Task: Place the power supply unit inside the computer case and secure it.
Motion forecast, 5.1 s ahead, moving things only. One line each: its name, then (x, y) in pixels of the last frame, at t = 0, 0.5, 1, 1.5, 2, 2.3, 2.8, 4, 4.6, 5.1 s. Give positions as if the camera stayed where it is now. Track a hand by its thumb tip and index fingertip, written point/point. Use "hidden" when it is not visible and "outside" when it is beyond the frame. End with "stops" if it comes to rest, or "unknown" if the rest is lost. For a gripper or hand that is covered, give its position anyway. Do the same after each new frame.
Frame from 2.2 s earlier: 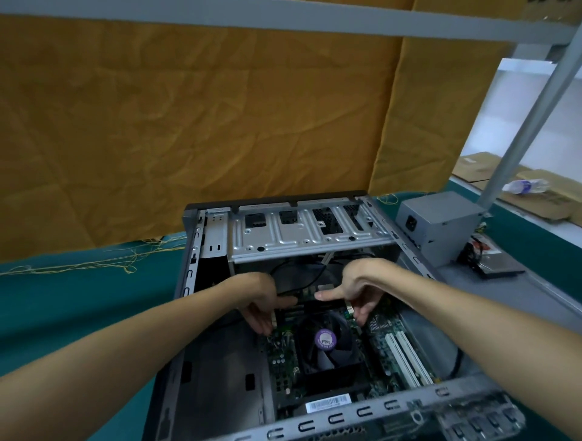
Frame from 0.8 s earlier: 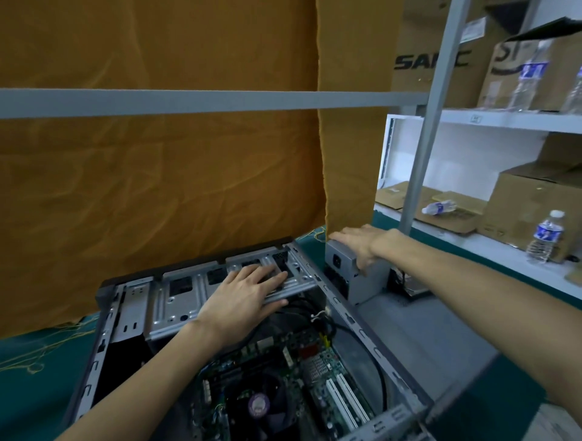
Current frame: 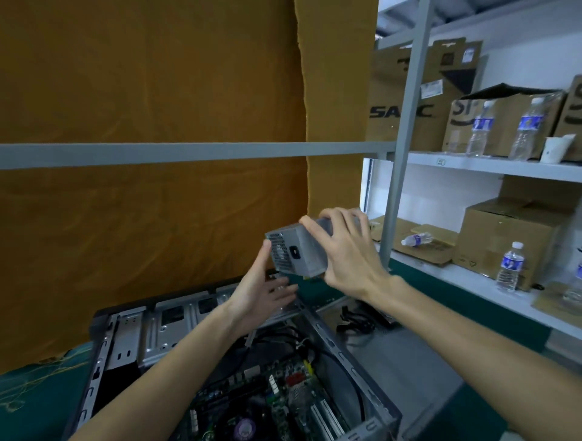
grey power supply unit: (305, 248) (256, 264) (205, 311) (149, 399) outside outside outside outside outside outside
yellow-black power cable with large white connector: hidden hidden (245, 202) (248, 293) (204, 324) (191, 345) (188, 336) (196, 325) (196, 324) (186, 310)
yellow-black power cable with small white connector: hidden hidden (252, 214) hidden hidden hidden hidden hidden hidden (165, 325)
left hand: (270, 240)/(275, 257) (240, 246)/(213, 241) (218, 307)/(176, 245) (173, 399)/(136, 284) outside/(135, 348) outside/(118, 366) (90, 413)/(110, 376) (72, 417)/(80, 389) stops
right hand: (323, 264)/(309, 217) (304, 244)/(312, 231) (223, 215)/(243, 228) (200, 291)/(172, 322) (155, 350)/(155, 381) (147, 365)/(144, 397) (143, 365)/(127, 401) (123, 363)/(184, 346) (115, 373)/(182, 363) (139, 348)/(171, 361)

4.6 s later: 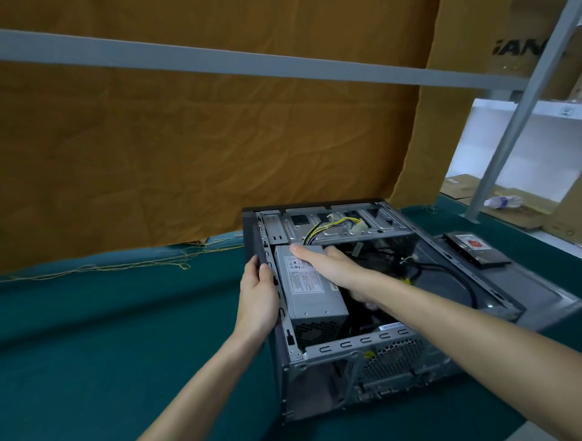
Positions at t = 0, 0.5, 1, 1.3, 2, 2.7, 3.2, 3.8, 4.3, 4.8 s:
grey power supply unit: (309, 293) (311, 294) (314, 294) (316, 293) (308, 303) (307, 304) (307, 302) (307, 303) (311, 308) (313, 320)
yellow-black power cable with large white connector: (336, 223) (327, 212) (326, 216) (325, 216) (324, 217) (319, 223) (324, 222) (334, 227) (301, 218) (311, 227)
yellow-black power cable with small white connector: hidden (310, 221) (296, 221) (297, 223) (303, 224) (309, 226) (299, 230) (297, 230) (289, 237) (294, 241)
left hand: (263, 264)/(256, 253) (263, 264)/(257, 251) (298, 264)/(296, 242) (298, 252)/(300, 238) (265, 263)/(258, 255) (266, 263)/(255, 252) (264, 263)/(255, 254) (263, 263)/(256, 254) (269, 265)/(258, 253) (271, 273)/(260, 266)
right hand: (289, 242)/(313, 254) (300, 231)/(306, 251) (294, 249)/(289, 272) (302, 245)/(297, 270) (291, 256)/(287, 256) (285, 254)/(280, 257) (279, 250)/(296, 242) (293, 250)/(305, 269) (285, 258)/(298, 279) (285, 264)/(301, 290)

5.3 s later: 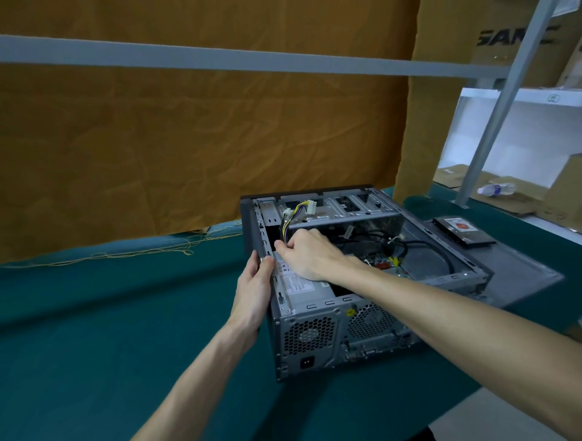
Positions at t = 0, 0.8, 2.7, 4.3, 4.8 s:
left hand: (271, 254)/(255, 246) (309, 321)/(285, 283) (284, 291)/(286, 270) (296, 311)/(274, 272) unknown
right hand: (278, 240)/(301, 262) (278, 233)/(298, 250) (276, 249)/(277, 263) (272, 241)/(278, 249) unknown

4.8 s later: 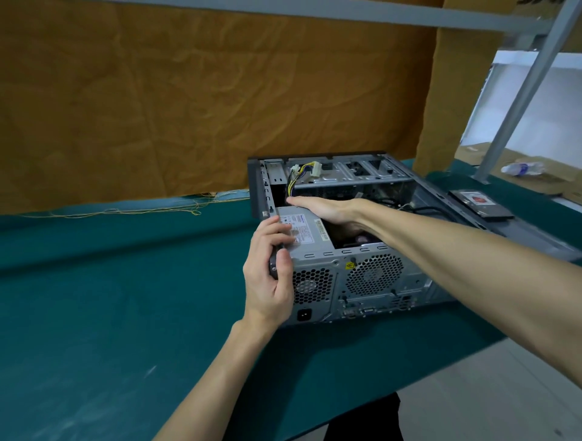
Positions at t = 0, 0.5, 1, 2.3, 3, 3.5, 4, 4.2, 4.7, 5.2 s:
yellow-black power cable with large white connector: (304, 168) (304, 168) (306, 168) (304, 168) (306, 169) (346, 178) (364, 201) (366, 206) hidden hidden
yellow-black power cable with small white connector: (292, 176) (293, 176) (294, 174) (292, 176) (293, 179) (300, 180) (292, 188) stops

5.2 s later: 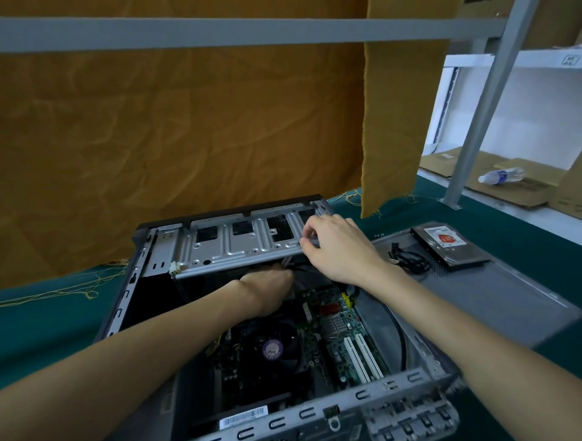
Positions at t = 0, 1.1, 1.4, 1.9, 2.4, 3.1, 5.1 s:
left hand: (281, 289)/(283, 286) (282, 286)/(279, 287) (283, 287)/(280, 287) (283, 282)/(281, 283) (281, 288)/(284, 286) (288, 284)/(286, 286) (278, 284)/(273, 271)
right hand: (300, 235)/(304, 236) (299, 237)/(304, 237) (300, 237)/(304, 238) (299, 236)/(304, 238) (299, 236)/(304, 238) (299, 236)/(304, 237) (299, 286)/(297, 293)

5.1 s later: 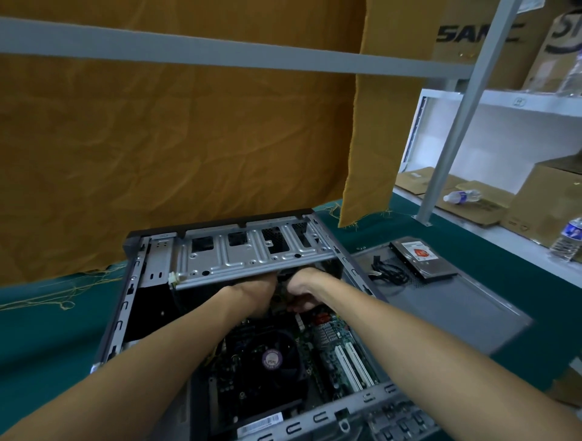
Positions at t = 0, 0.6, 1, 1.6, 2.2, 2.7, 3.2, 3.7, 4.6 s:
yellow-black power cable with large white connector: (281, 296) (265, 296) (237, 300) (222, 304) (195, 322) stops
yellow-black power cable with small white connector: (174, 287) (174, 287) (177, 276) (185, 281) (176, 287) (184, 294) (252, 308) (252, 330) (249, 326)
left hand: (271, 293)/(265, 281) (248, 284)/(272, 290) (179, 269)/(194, 260) (183, 275)/(175, 262) (173, 282)/(181, 275) (174, 283)/(174, 266) (195, 278)/(204, 275) (209, 315)/(218, 328) (232, 312)/(235, 325)
right hand: (290, 296)/(290, 303) (273, 302)/(280, 298) (281, 299)/(286, 304) (271, 301)/(269, 294) (236, 313)/(241, 300) (198, 329)/(197, 327) (242, 293)/(245, 316) (265, 320)/(266, 323) (246, 310)/(243, 306)

